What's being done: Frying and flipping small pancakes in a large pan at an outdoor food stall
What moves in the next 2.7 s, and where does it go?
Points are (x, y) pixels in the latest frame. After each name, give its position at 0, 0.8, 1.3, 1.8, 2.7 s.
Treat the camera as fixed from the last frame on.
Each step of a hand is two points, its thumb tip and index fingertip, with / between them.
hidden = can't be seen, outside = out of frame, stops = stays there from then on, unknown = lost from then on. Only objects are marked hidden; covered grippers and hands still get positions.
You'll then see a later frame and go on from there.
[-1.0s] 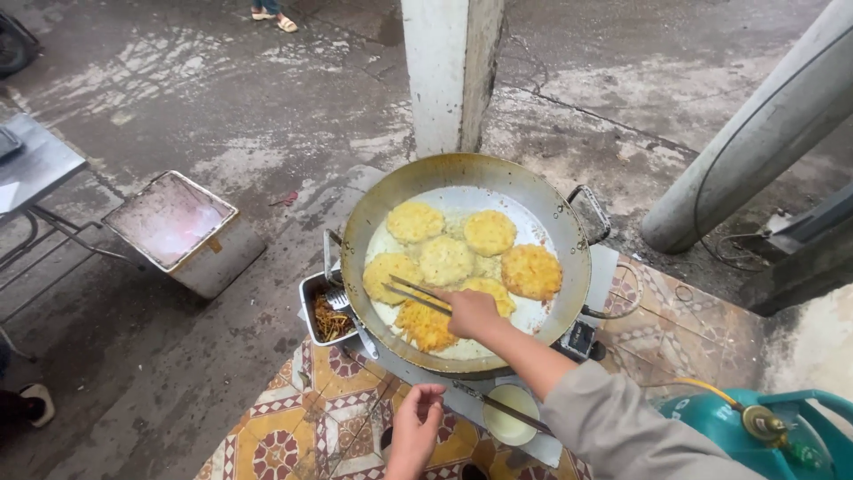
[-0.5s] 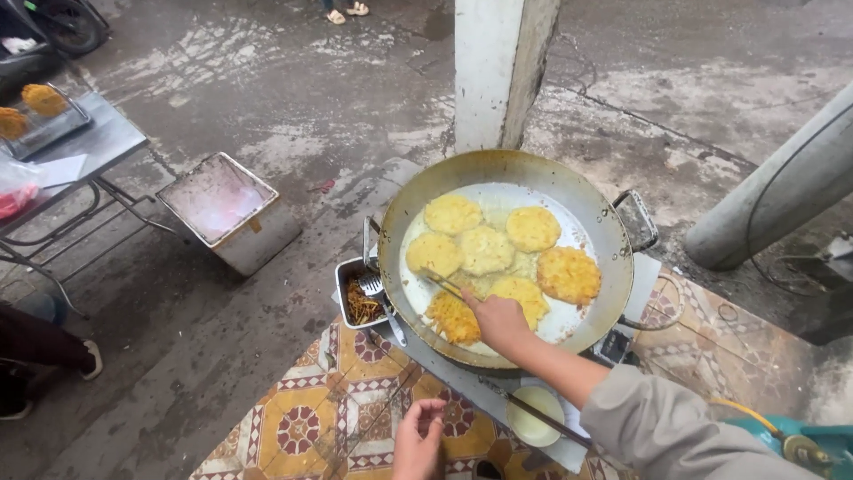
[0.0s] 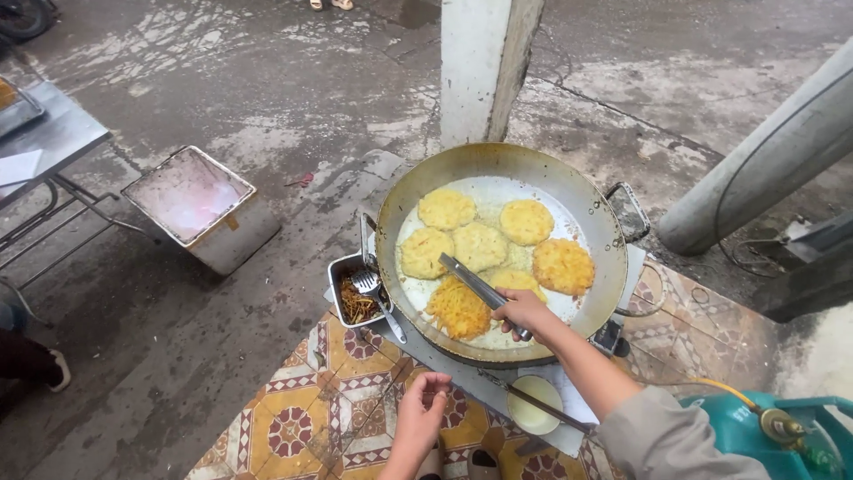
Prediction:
metal tongs: (480, 289) (517, 260) (483, 227) (519, 207) (581, 234)
pale yellow pancake: (478, 247) (493, 244) stops
pale yellow pancake: (446, 209) (446, 209) (455, 201) (463, 200) (456, 206)
left hand: (441, 393)/(450, 382) (460, 386)/(467, 377) (468, 405)/(466, 398) (461, 401)/(460, 393) (459, 395)/(462, 383)
right hand: (496, 317)/(498, 288) (561, 283)/(529, 254) (519, 244)/(492, 229) (540, 227)/(533, 205) (602, 256)/(592, 232)

